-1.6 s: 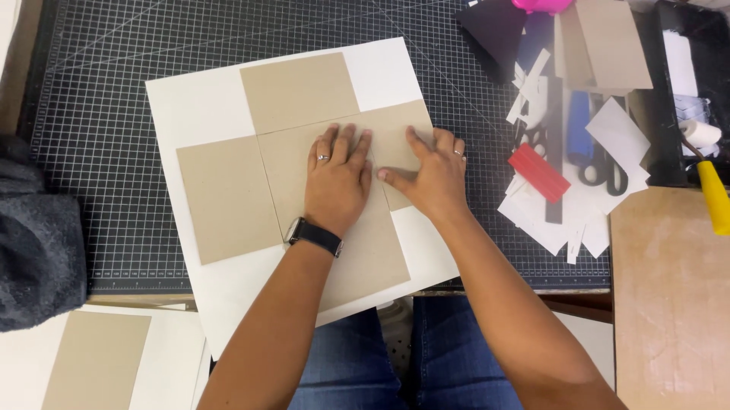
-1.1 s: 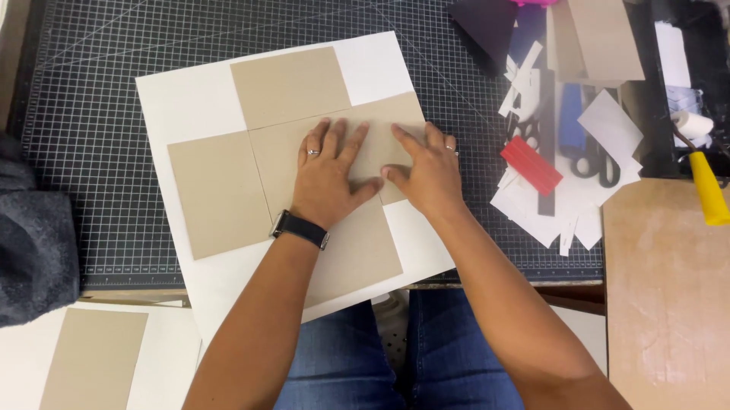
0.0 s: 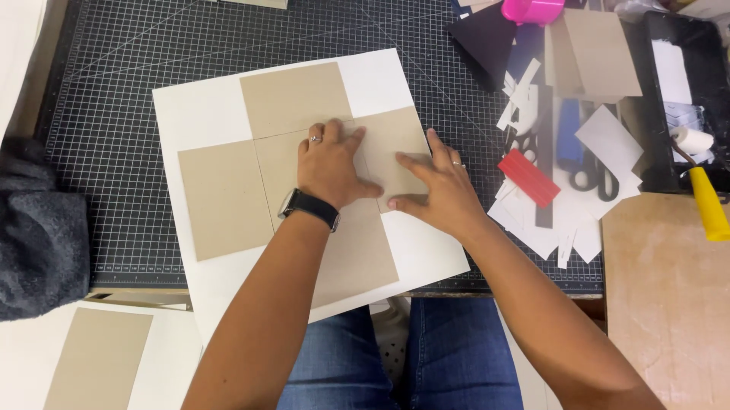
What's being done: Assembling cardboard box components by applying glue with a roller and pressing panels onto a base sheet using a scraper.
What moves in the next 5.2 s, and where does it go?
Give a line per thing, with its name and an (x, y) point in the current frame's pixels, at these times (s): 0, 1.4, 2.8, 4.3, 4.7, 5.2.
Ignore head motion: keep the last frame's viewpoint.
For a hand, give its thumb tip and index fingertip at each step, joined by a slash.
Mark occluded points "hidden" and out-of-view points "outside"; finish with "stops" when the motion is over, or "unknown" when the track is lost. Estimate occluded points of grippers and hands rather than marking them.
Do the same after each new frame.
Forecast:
large white sheet with cardboard panels: (307, 192) (307, 192) (307, 192) (278, 172) (303, 210) (308, 203)
red plastic scraper: (528, 178) (528, 178) hidden (527, 173) (521, 175) (406, 217)
left hand: (385, 194)/(359, 134) (379, 196)/(357, 133) (382, 209)/(370, 134) (255, 45)/outside (363, 182)/(351, 147) (353, 183)/(341, 150)
right hand: (393, 207)/(399, 160) (434, 160)/(428, 147) (432, 202)/(404, 121) (512, 187)/(533, 153) (517, 173)/(529, 152) (399, 215)/(390, 208)

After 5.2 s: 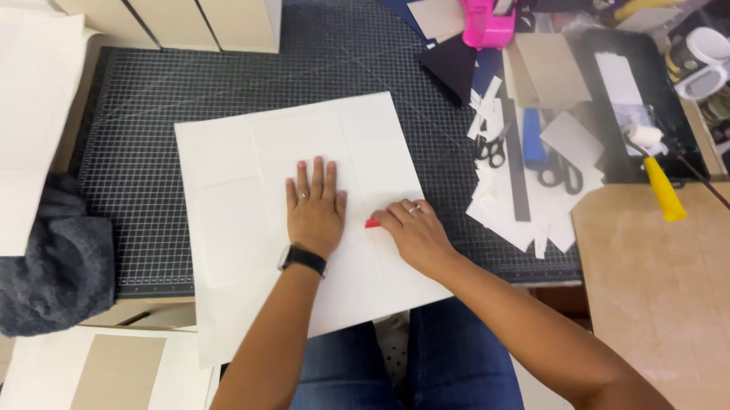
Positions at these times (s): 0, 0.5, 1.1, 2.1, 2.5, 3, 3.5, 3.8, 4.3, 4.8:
red plastic scraper: (391, 220) (388, 220) (404, 223) (421, 214) (396, 152) (415, 236) (403, 238) (395, 228) (371, 162) (400, 156)
left hand: (344, 194)/(332, 167) (344, 200)/(332, 173) (366, 198)/(353, 171) (373, 231)/(365, 198) (372, 204)/(360, 173) (372, 204)/(359, 174) (372, 203)/(360, 173) (359, 200)/(349, 171) (349, 200)/(341, 172) (364, 201)/(356, 172)
right hand: (386, 219)/(378, 214) (387, 225)/(377, 220) (402, 224)/(393, 221) (423, 219)/(409, 213) (394, 162)/(388, 154) (412, 238)/(403, 234) (398, 243)/(389, 237) (387, 231)/(381, 225) (369, 171)/(362, 166) (399, 163)/(390, 158)

